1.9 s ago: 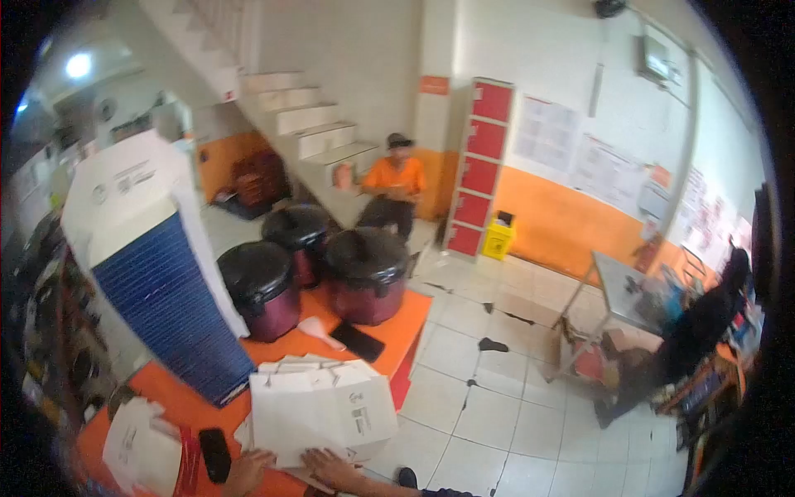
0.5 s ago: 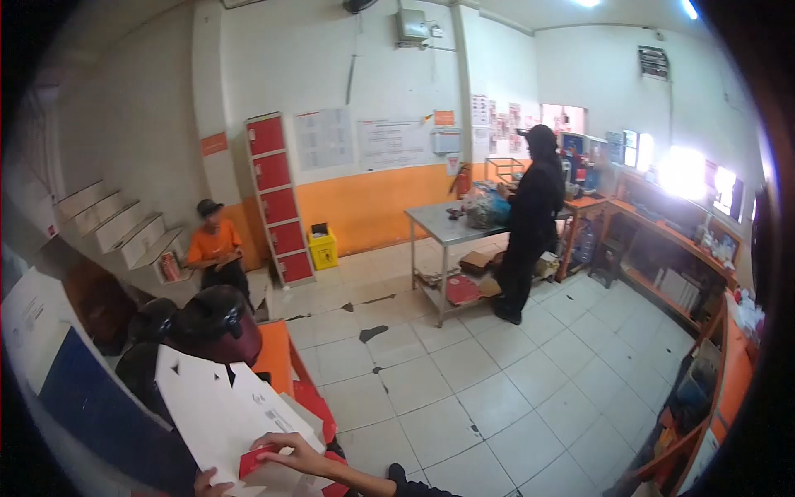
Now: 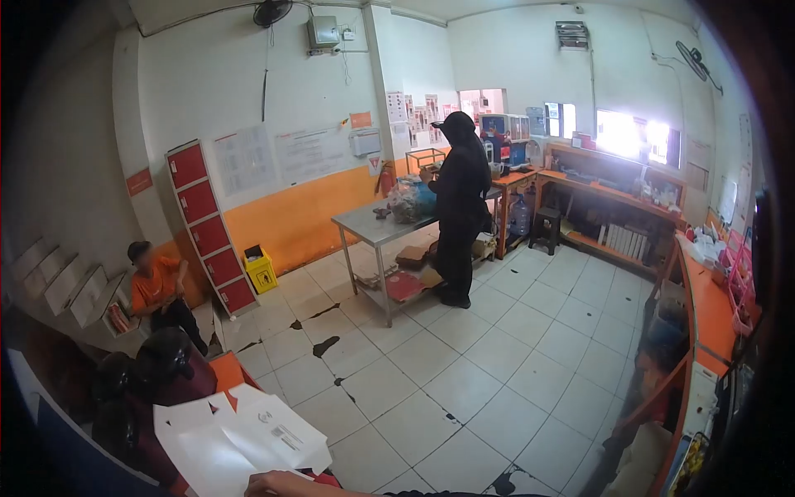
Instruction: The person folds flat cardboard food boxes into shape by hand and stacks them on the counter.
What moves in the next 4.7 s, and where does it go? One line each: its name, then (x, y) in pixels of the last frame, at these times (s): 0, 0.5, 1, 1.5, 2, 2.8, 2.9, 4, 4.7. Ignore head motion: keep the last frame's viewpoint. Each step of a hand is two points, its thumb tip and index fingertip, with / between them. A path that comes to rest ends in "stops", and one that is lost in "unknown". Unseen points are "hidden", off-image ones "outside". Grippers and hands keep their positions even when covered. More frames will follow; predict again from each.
red and white cardboard food box: (239, 459) (283, 451) (294, 453) (290, 460) (293, 453) (283, 461) (285, 461) (256, 470) (243, 478)

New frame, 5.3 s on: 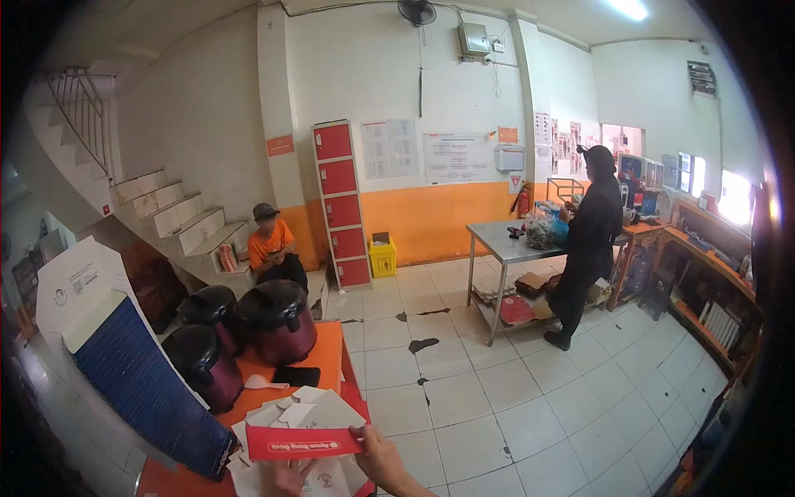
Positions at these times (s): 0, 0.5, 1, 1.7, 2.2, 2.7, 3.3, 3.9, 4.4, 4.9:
red and white cardboard food box: (308, 454) (287, 438) (287, 460) (287, 432) (306, 451) (303, 443) (305, 436) (162, 447) outside outside
red and white cardboard food box: hidden hidden (335, 412) (335, 412) (335, 412) (335, 412) (335, 412) (335, 412) (335, 412) (293, 446)
left hand: (275, 459)/(285, 460) (311, 459)/(320, 458) (312, 461)/(318, 459) (281, 456)/(282, 445) (302, 455)/(302, 449) (304, 455)/(306, 457) (307, 469)/(307, 457) (217, 490)/(210, 475) outside outside
right hand: (352, 449)/(350, 431) (350, 463)/(340, 450) (331, 452)/(329, 428) (335, 448)/(326, 432) (340, 459)/(343, 434) (336, 469)/(338, 459) (327, 471)/(327, 441) (299, 484)/(289, 460) (299, 473)/(288, 456) (325, 495)/(313, 488)

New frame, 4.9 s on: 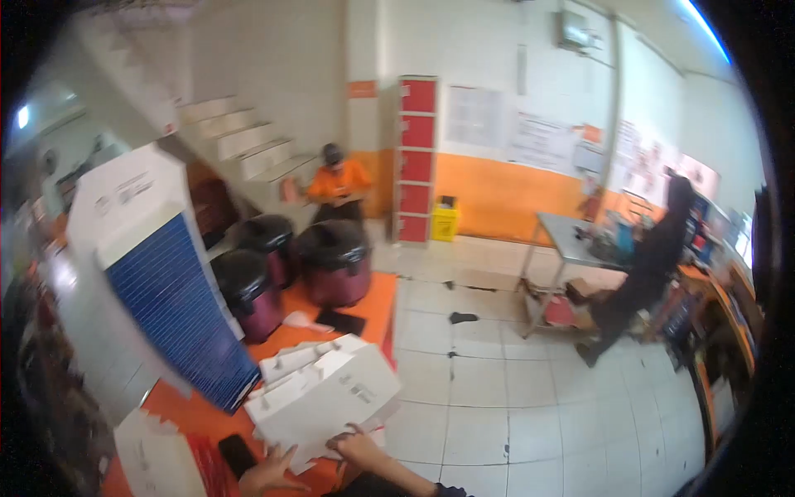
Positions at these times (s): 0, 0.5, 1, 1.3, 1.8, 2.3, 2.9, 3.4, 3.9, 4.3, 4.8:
red and white cardboard food box: (329, 404) (336, 400) (420, 347) (412, 400) (455, 406) (418, 404) (418, 409) (416, 407) (405, 395) (384, 383) (392, 378)
left hand: (299, 478)/(291, 450) (284, 416)/(264, 395) (313, 429)/(300, 406) (333, 422)/(319, 399) (377, 435)/(382, 421) (339, 418)/(336, 412) (336, 423)/(340, 418) (342, 432)/(349, 428) (327, 423)/(331, 423) (329, 422)/(327, 423) (360, 425)/(359, 423)
right hand: (339, 457)/(330, 446) (339, 417)/(331, 411) (425, 402)/(412, 394) (363, 451)/(358, 447) (378, 440)/(373, 429) (379, 430)/(372, 420) (372, 444)/(363, 429) (366, 444)/(353, 430) (378, 433)/(375, 419) (401, 425)/(398, 421) (390, 425)/(392, 421)

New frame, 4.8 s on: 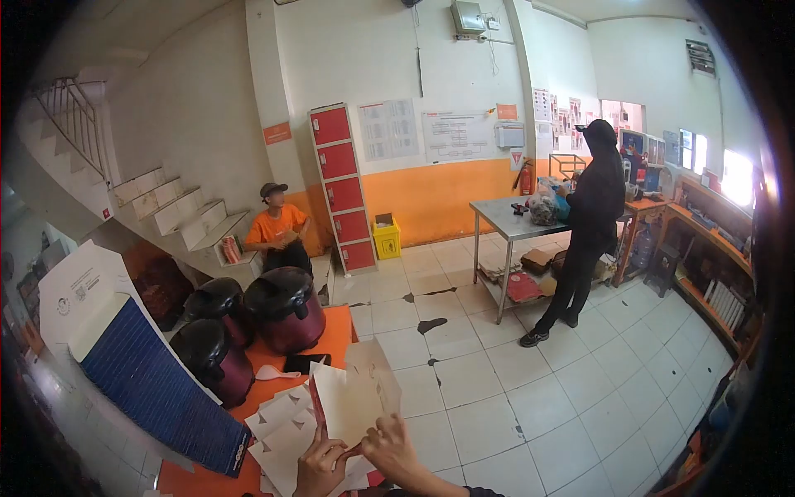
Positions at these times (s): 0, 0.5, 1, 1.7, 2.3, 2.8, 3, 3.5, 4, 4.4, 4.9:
red and white cardboard food box: (354, 400) (324, 408) (326, 439) (290, 449) (314, 447) (310, 443) (295, 433) (330, 442) (343, 434) (325, 421) (326, 428)
left hand: (344, 452)/(342, 450) (320, 447)/(321, 444) (300, 452)/(303, 442) (318, 456)/(316, 447) (314, 459)/(316, 450) (281, 454)/(282, 457) (268, 452)/(274, 467) (321, 455)/(311, 451) (337, 457)/(336, 469) (311, 452)/(314, 470) (313, 454)/(316, 470)
right hand: (374, 444)/(375, 440) (349, 448)/(337, 430) (360, 439)/(359, 419) (336, 461)/(321, 443) (331, 466)/(325, 449) (352, 439)/(345, 419) (359, 440)/(355, 420) (344, 459)/(343, 446) (350, 460)/(355, 454) (345, 460)/(343, 424) (343, 469)/(345, 432)

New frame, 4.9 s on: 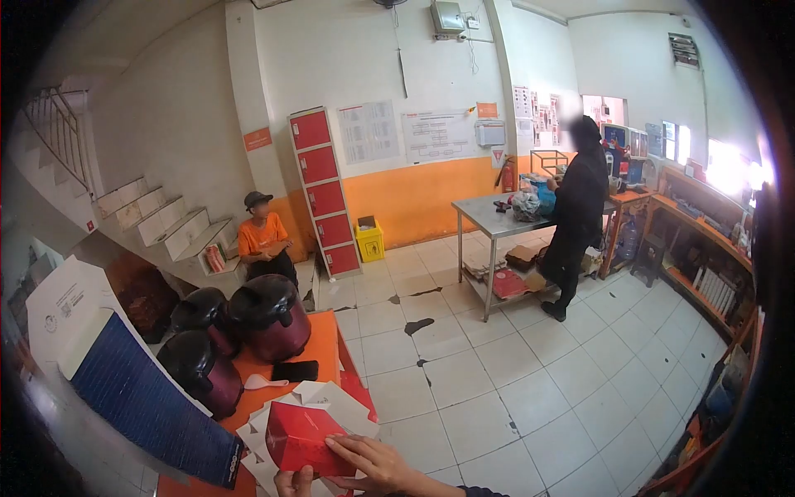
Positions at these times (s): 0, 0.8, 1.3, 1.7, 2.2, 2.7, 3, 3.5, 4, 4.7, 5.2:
red and white cardboard food box: (308, 442) (316, 439) (280, 427) (217, 437) hidden outside outside outside stops
red and white cardboard food box: (342, 416) (342, 416) (342, 416) (342, 416) (342, 416) (342, 416) (342, 416) (290, 453) (345, 424) (364, 427) (381, 420)
left hand: (303, 464)/(308, 480) (308, 466)/(320, 469) (314, 464)/(311, 457) (243, 467)/(258, 452) outside outside outside outside (332, 489)/(329, 474) (329, 464)/(325, 456) (335, 458)/(338, 448)
right hand: (334, 479)/(332, 442) (344, 481)/(329, 460) (327, 465)/(329, 435) (323, 492)/(307, 484) (302, 496)/(282, 483) (304, 486)/(284, 474) (309, 489)/(290, 476) (315, 487)/(311, 481) (348, 459)/(340, 454) (365, 451)/(354, 446) (364, 450)/(351, 447)

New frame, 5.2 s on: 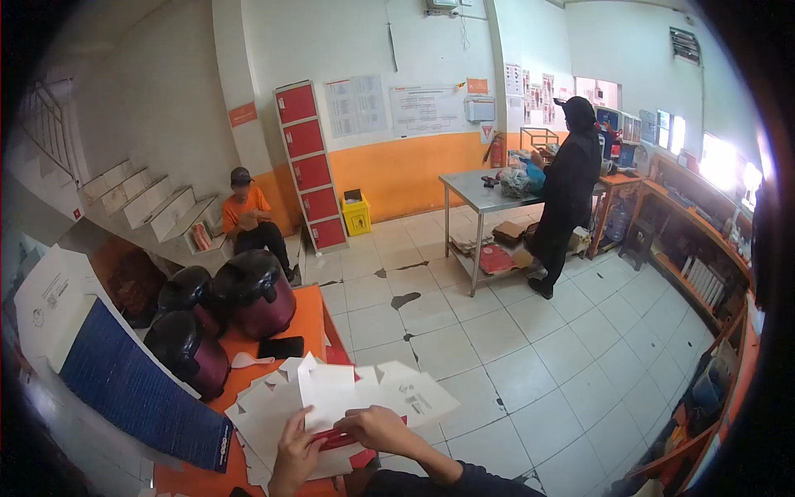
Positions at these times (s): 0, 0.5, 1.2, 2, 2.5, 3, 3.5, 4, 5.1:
red and white cardboard food box: (366, 400) (339, 408) (328, 372) (327, 383) (320, 379) (266, 433) (269, 435) (284, 421) (292, 432)
left hand: (322, 439)/(325, 429) (307, 445)/(301, 442) (320, 436)/(316, 438) (320, 424)/(314, 422) (269, 430)/(284, 419) (340, 454)/(316, 422) (303, 431)/(301, 421) (295, 436)/(297, 428) (278, 431)/(279, 423)
right hand: (351, 430)/(338, 428) (364, 427)/(359, 418) (359, 416)/(355, 401) (348, 421)/(333, 401) (325, 434)/(304, 410) (331, 435)/(331, 420) (327, 435)/(310, 415) (319, 440)/(312, 425) (329, 449)/(322, 438)

